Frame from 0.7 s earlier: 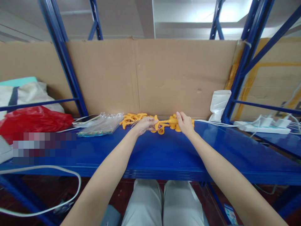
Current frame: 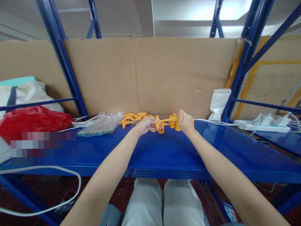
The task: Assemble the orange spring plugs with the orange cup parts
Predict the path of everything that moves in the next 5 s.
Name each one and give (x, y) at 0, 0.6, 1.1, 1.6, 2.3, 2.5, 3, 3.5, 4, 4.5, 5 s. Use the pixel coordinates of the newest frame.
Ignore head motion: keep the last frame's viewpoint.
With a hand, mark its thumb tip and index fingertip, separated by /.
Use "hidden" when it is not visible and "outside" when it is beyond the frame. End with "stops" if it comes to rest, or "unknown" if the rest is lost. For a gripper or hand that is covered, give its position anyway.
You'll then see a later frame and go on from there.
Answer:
left hand: (161, 120)/(158, 122) (160, 121)/(158, 122) (161, 121)/(158, 123) (164, 119)/(160, 123) (166, 120)/(161, 121) (165, 121)/(161, 121) (162, 120)/(159, 119) (165, 119)/(160, 119) (163, 119)/(161, 119) (164, 117)/(159, 118) (163, 108)/(160, 117)

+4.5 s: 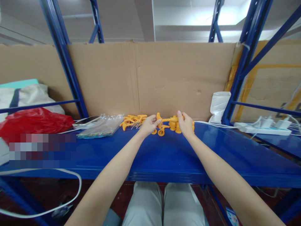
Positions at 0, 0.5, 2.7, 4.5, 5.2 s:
orange T-handle spring plug: (160, 119) (159, 119) (154, 118) stops
orange cup part: (175, 119) (174, 120) (171, 121) (165, 120) (163, 120)
left hand: (164, 119)/(159, 120) (163, 111)/(160, 119) (156, 109)/(154, 118) (157, 110)/(153, 117) (153, 109)/(151, 118)
right hand: (178, 110)/(180, 120) (178, 113)/(179, 120) (165, 121)/(169, 121) (165, 122)/(165, 123) (165, 119)/(165, 120)

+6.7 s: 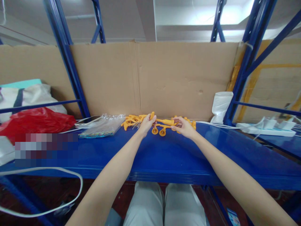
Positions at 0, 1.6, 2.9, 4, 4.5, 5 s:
orange T-handle spring plug: (154, 119) hidden (154, 126) stops
orange cup part: (169, 122) hidden (152, 135) stops
orange T-handle spring plug: hidden (143, 116) (143, 117) (165, 116) (169, 117) (164, 125)
right hand: (170, 127)/(170, 120) (165, 138)/(160, 130) (167, 137)/(162, 131) (167, 125)/(164, 122) (171, 122)/(169, 124) (170, 125)/(168, 125)

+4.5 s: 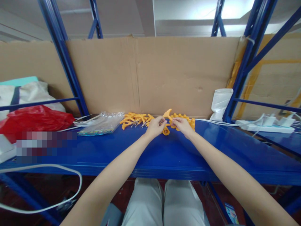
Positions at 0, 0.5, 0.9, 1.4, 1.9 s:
orange T-handle spring plug: (168, 115) (163, 122) (155, 120) stops
left hand: (166, 122)/(165, 122) (164, 123)/(162, 122) (155, 120)/(153, 118) stops
right hand: (170, 120)/(168, 122) (169, 123)/(166, 123) (191, 116)/(190, 113) unknown

